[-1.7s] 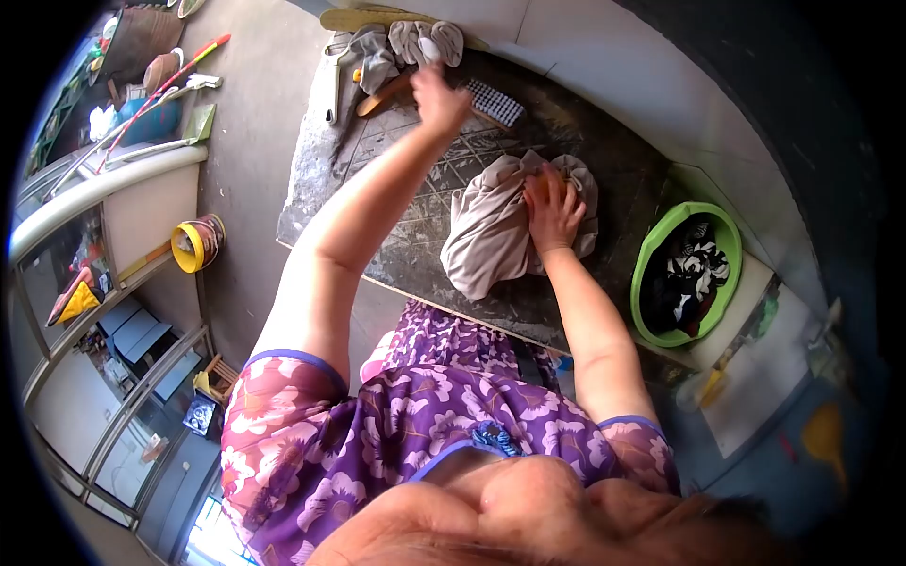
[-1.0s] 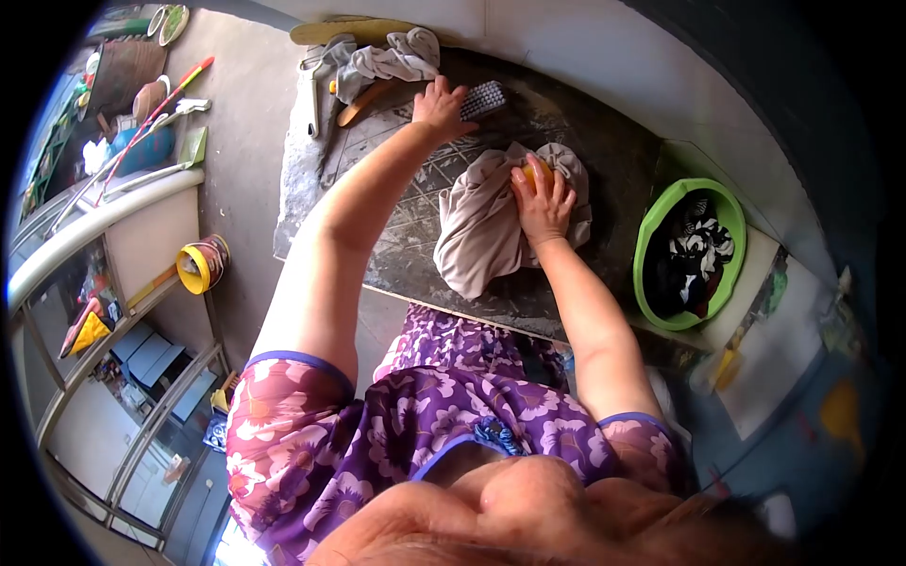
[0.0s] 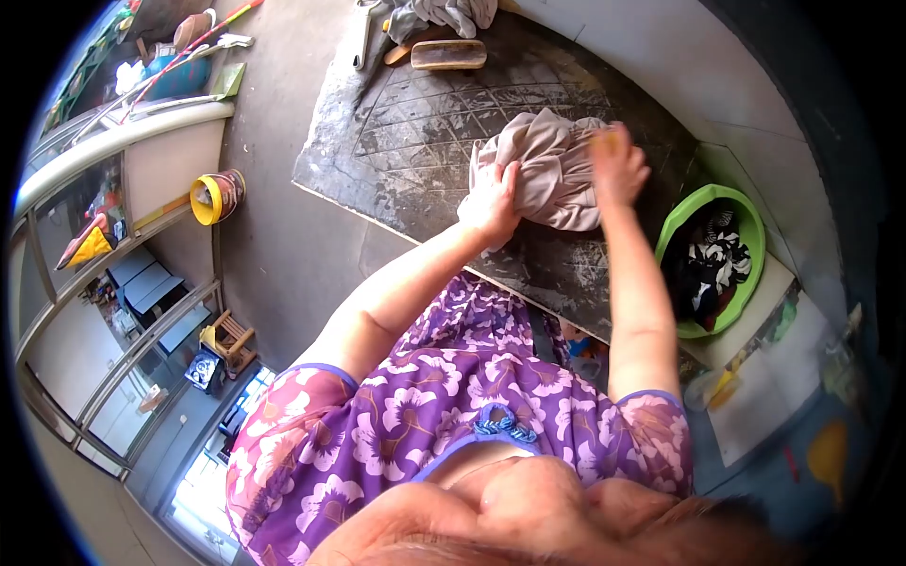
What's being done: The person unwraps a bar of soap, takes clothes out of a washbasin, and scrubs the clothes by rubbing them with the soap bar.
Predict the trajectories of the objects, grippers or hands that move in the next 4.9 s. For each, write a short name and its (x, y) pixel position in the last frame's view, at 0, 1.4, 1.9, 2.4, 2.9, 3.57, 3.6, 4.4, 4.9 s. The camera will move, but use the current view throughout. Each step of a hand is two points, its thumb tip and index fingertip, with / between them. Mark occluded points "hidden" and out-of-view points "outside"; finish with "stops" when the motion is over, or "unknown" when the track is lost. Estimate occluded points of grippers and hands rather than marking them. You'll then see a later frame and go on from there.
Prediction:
yellow soap bar: (607, 144) (579, 182) (581, 181) (580, 184) (579, 182) (577, 182) (577, 182) (594, 171) (529, 201)
beige garment: (545, 170) (525, 178) (525, 178) (525, 178) (525, 178) (525, 178) (525, 178) (517, 158) (418, 130)
left hand: (514, 214)/(513, 160) (398, 144)/(395, 142) (401, 136)/(397, 138) (464, 195)/(467, 159) (380, 151)/(366, 123) (304, 141)/(359, 109) (315, 140)/(371, 107) (487, 174)/(489, 132) (493, 162)/(491, 120)
right hand: (595, 150)/(600, 130) (566, 180)/(571, 163) (566, 181)/(571, 164) (569, 180)/(573, 163) (568, 180)/(573, 163) (569, 180)/(575, 164) (570, 180)/(576, 164) (589, 172)/(602, 158) (621, 219)/(639, 204)

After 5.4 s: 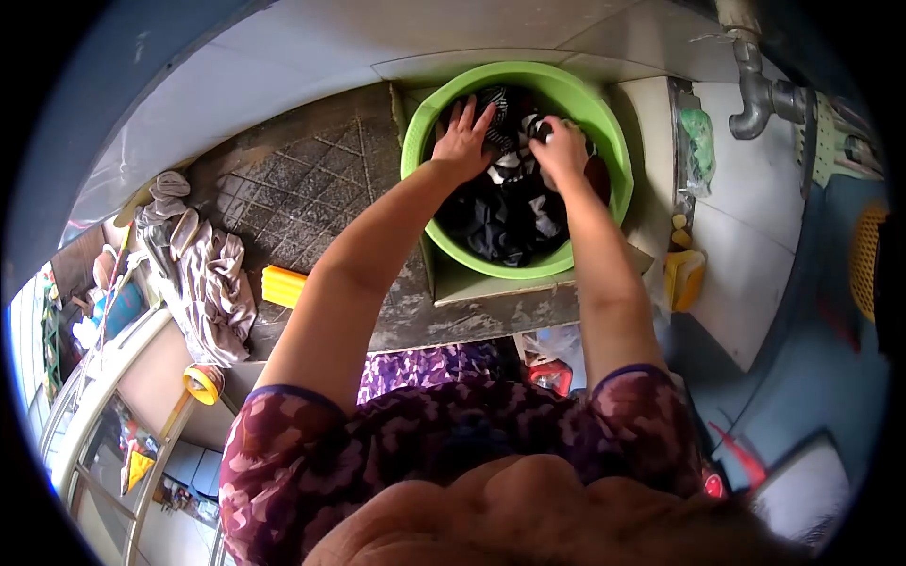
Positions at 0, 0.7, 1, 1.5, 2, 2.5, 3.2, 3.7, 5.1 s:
striped shirt with beige collar: (497, 116) (493, 149) (494, 144) (520, 173) (699, 237) (727, 280) (813, 238) (611, 260) (590, 208)
dark red garment: hidden (481, 117) (481, 117) (481, 117) (572, 106) (541, 120) (471, 138) stops
black and white patterned garment: (529, 149) (568, 132) (567, 133) (567, 133) hidden hidden hidden hidden hidden
left hand: (490, 153)/(492, 103) (476, 147)/(470, 134) (484, 145)/(476, 142) (523, 187)/(510, 189) (579, 267)/(606, 118) (493, 125)/(507, 90) (577, 157)/(589, 162) (783, 382)/(752, 334) (543, 157)/(626, 178)
right hand: (533, 142)/(545, 117) (503, 132)/(509, 107) (509, 120)/(507, 99) (513, 187)/(507, 167) (721, 242)/(740, 207) (787, 331)/(833, 240) unknown

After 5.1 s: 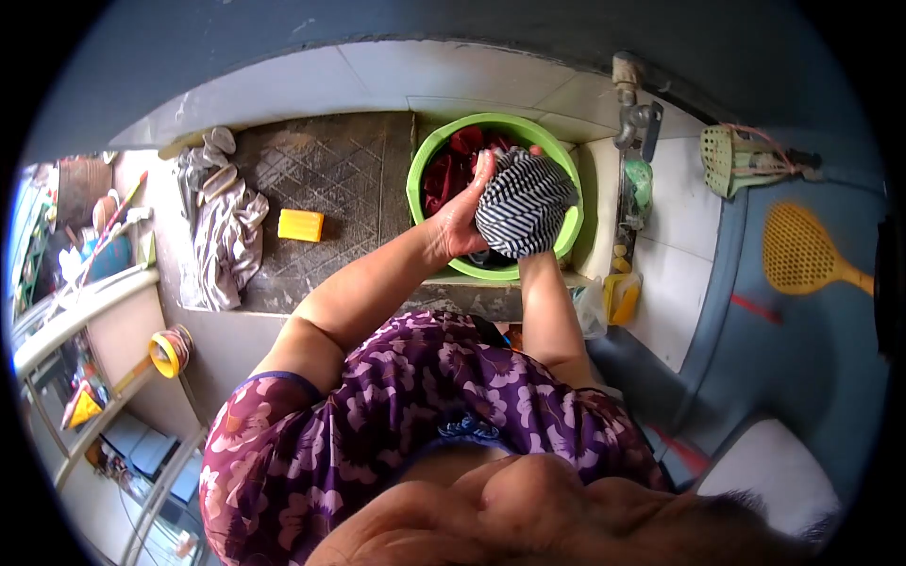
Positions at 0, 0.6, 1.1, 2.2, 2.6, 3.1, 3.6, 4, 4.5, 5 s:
yellow soap bar: (300, 225) (300, 225) (300, 225) (300, 225) (300, 225) (284, 238) (294, 269) (309, 212) (312, 156) (321, 160)
striped shirt with beige collar: (524, 202) (530, 186) (490, 196) (360, 199) (392, 206) (371, 200) (364, 210) (360, 192) (348, 206) (343, 220)
left hand: (485, 149)/(539, 173) (527, 234)/(520, 207) (481, 239)/(466, 179) (236, 218)/(258, 218) (277, 270)/(290, 273) (331, 273)/(334, 271) (312, 289)/(316, 298) (308, 279)/(300, 275) (327, 250)/(327, 239) (320, 275)/(318, 258)
right hand: (510, 172)/(510, 152) (520, 154)/(516, 152) (508, 181)/(491, 163) (353, 212)/(349, 201) (367, 90)/(370, 79) (286, 248)/(279, 221) (295, 275)/(280, 268) (309, 224)/(300, 213) (305, 174)/(302, 160) (318, 175)/(315, 159)

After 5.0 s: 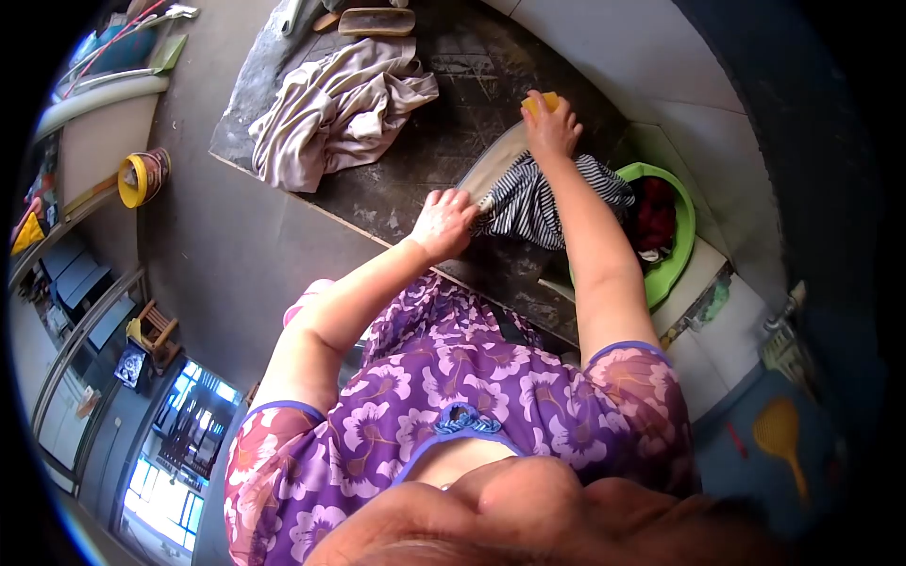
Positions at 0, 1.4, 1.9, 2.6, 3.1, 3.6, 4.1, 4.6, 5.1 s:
yellow soap bar: (539, 103) (568, 262) (676, 269) (436, 205) (602, 173) (575, 154) (542, 133) (526, 118) (566, 128)
striped shirt with beige collar: (538, 194) (700, 287) (715, 274) (489, 163) (487, 159) (464, 159) (469, 157) (467, 166) (492, 145)
left hand: (466, 229)/(478, 210) (689, 252)/(686, 238) unknown
right hand: (522, 114)/(530, 95) (599, 237)/(575, 235) (718, 263)/(714, 242) (441, 207)/(444, 197) (590, 181)/(582, 166) (571, 190)/(576, 177) (529, 138)/(533, 124) (519, 127)/(520, 111) (560, 126)/(568, 109)

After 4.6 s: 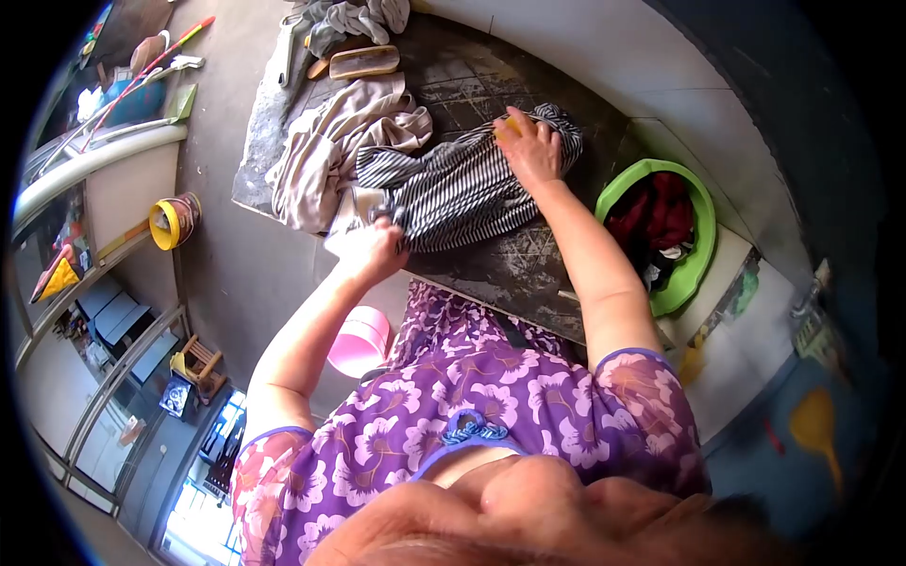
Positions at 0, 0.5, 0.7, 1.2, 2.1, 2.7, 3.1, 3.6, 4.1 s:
yellow soap bar: (507, 129) (549, 131) (572, 123) (316, 162) (293, 130) (382, 163) stops
striped shirt with beige collar: (456, 187) (481, 162) (465, 159) (350, 169) (346, 178) (375, 163) (388, 178) stops
dark red garment: (657, 214) (657, 214) (657, 214) (657, 214) (657, 214) (657, 214) (668, 216) (665, 243) (785, 338)
left hand: (403, 257)/(392, 246) (483, 195)/(491, 175) (446, 167)/(455, 147) (311, 209)/(310, 194) (288, 181)/(278, 171) (316, 181)/(303, 168) (366, 183)/(345, 160) (655, 237)/(656, 214) (758, 382)/(817, 332)
right hand: (501, 139)/(499, 122) (543, 130)/(548, 111) (575, 100)/(579, 84) (310, 177)/(303, 164) (282, 142)/(276, 122) (367, 192)/(352, 159) (676, 216)/(714, 220) (684, 282)/(681, 272) (811, 357)/(814, 333)

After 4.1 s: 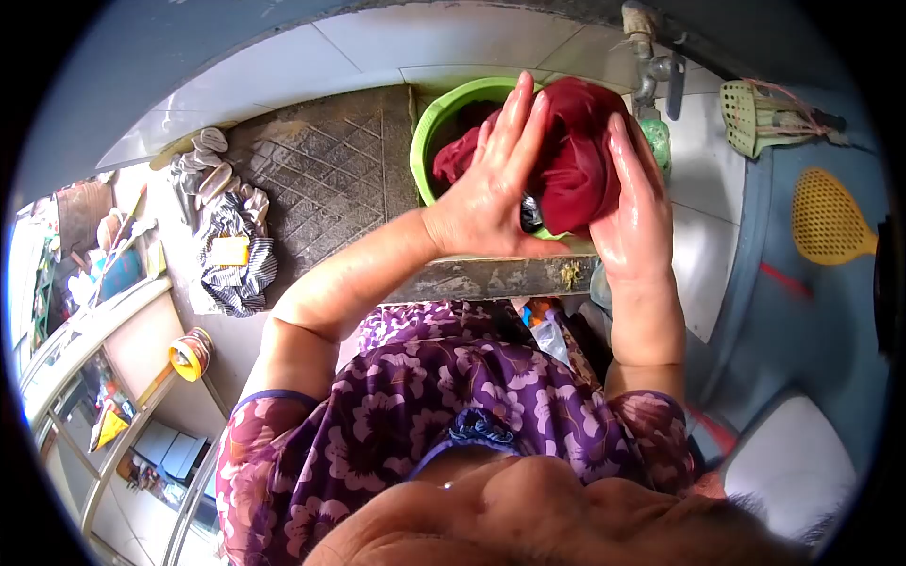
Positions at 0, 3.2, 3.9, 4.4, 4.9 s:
yellow soap bar: (229, 250) (229, 250) (232, 243) (317, 219) (339, 192)
dark red garment: (566, 153) (62, 300) (330, 161) (360, 154) (358, 149)

